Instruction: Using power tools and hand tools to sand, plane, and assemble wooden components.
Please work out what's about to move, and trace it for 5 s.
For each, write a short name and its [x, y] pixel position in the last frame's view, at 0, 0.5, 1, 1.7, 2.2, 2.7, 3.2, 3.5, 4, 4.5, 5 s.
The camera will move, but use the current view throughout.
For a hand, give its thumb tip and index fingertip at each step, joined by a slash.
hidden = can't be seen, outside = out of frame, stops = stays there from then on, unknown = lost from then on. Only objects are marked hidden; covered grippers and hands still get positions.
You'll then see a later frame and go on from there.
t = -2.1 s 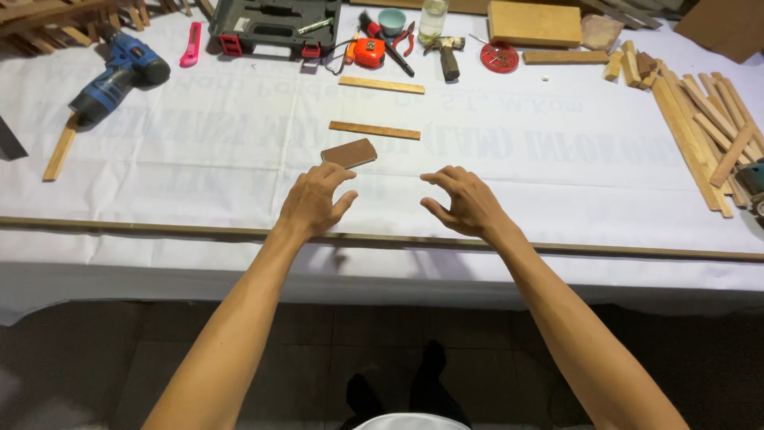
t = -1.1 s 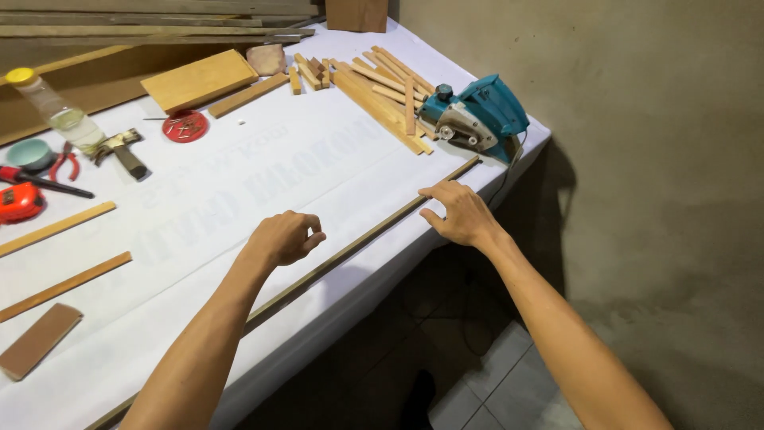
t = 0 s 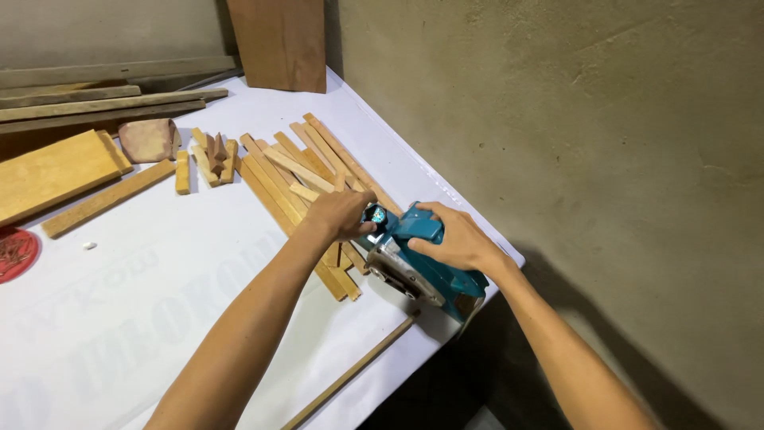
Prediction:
teal electric planer: [424, 260] [430, 250] [401, 271] [380, 311] [352, 340] [328, 366] [317, 376] [283, 397] outside outside outside
left hand: [373, 227]/[369, 203] [388, 225]/[387, 204] [378, 303]/[350, 281] [367, 397]/[335, 383] outside/[279, 413] outside outside outside outside outside outside
right hand: [413, 246]/[418, 205] [430, 231]/[439, 236] [441, 285]/[445, 276] [420, 358]/[415, 343] [360, 400]/[352, 380] outside/[271, 426] outside outside outside outside outside

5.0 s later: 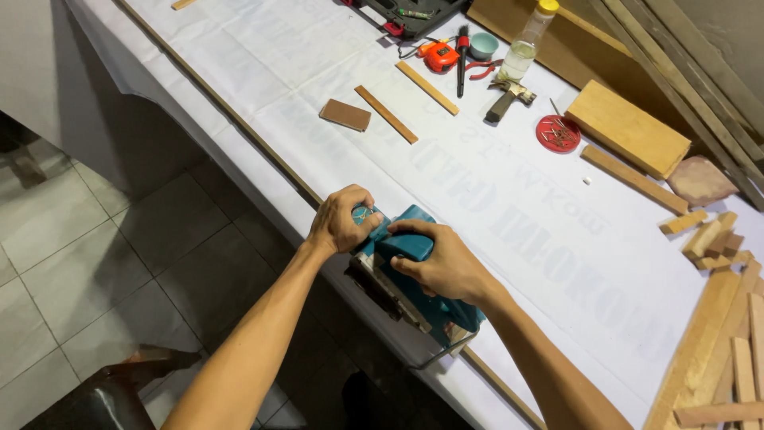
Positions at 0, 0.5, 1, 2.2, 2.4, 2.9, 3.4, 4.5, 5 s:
teal electric planer: [413, 277] outside outside [456, 312] [424, 278] [362, 220] [366, 221] [268, 124] [268, 125]
left hand: [380, 217]/[367, 210] [528, 344]/[504, 334] [592, 412]/[563, 397] [419, 253]/[405, 248] [391, 225]/[379, 220] [334, 174]/[327, 171] [335, 169]/[326, 166] [246, 87]/[245, 92] [245, 85]/[244, 91]
right hand: [391, 263]/[387, 234] outside/[566, 402] outside [443, 304]/[435, 275] [408, 265]/[402, 241] [334, 198]/[335, 181] [347, 210]/[337, 173] [234, 103]/[236, 81] [232, 102]/[235, 81]

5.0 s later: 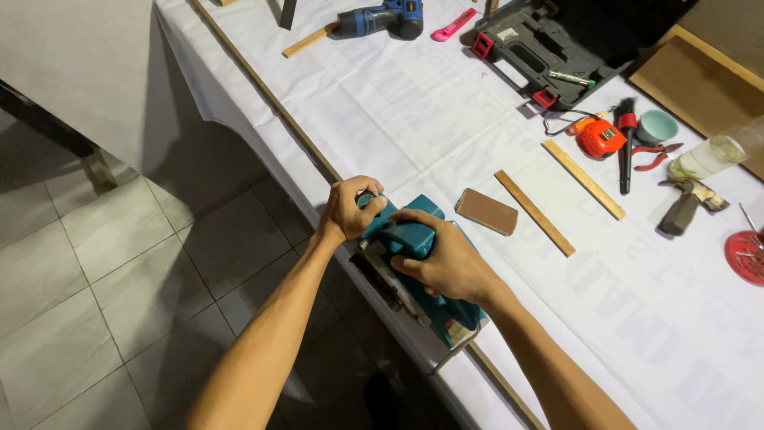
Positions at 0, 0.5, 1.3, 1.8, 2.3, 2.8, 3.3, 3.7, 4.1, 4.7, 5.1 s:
teal electric planer: [418, 270] [527, 424] outside outside outside outside outside outside outside outside outside
left hand: [383, 199]/[375, 198] [499, 316]/[485, 299] outside outside outside outside [553, 408]/[530, 393] [499, 353]/[482, 340] [591, 416]/[564, 398] outside outside
right hand: [394, 265]/[391, 220] outside/[526, 376] outside outside outside outside outside outside/[533, 405] outside outside outside

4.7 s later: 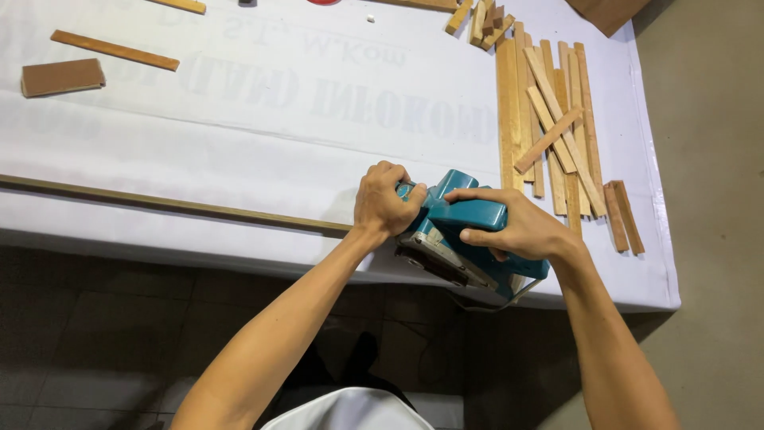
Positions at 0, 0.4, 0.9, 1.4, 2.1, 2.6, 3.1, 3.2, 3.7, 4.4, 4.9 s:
teal electric planer: [466, 234] [441, 229] [351, 204] [241, 181] [69, 158] [52, 159] [33, 140] [9, 140] outside outside outside
left hand: [422, 189]/[404, 193] [393, 186]/[377, 191] [297, 167]/[284, 174] [185, 149]/[174, 156] [4, 123]/[4, 129] outside outside outside outside outside outside
right hand: [458, 243]/[446, 202] [429, 240]/[417, 200] [325, 214]/[317, 179] [197, 187]/[190, 155] outside outside outside outside outside outside outside

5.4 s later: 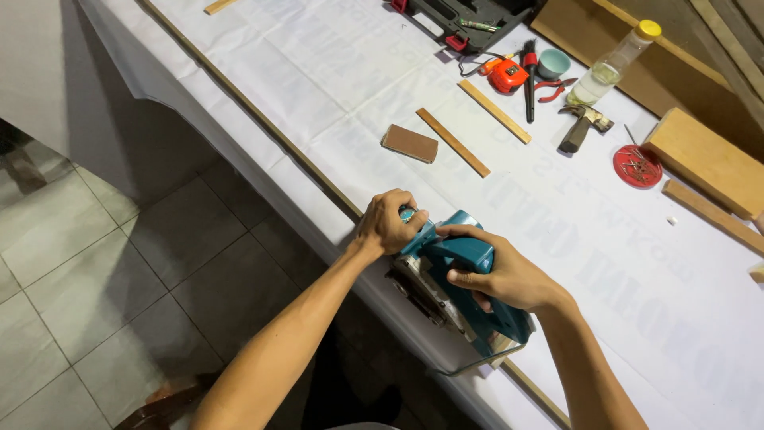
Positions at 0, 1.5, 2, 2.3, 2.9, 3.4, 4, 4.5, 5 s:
teal electric planer: [458, 284] [282, 97] [258, 79] [262, 86] [346, 167] [466, 319] outside outside outside
left hand: [425, 215]/[409, 215] [258, 58]/[258, 68] [236, 43]/[235, 48] [243, 45]/[242, 52] [349, 105]/[346, 108] [506, 238]/[501, 234] outside outside outside
right hand: [445, 278]/[434, 235] [247, 76]/[251, 57] [221, 55]/[225, 35] [225, 61]/[231, 39] [320, 141]/[334, 110] [458, 291]/[491, 259] outside outside outside

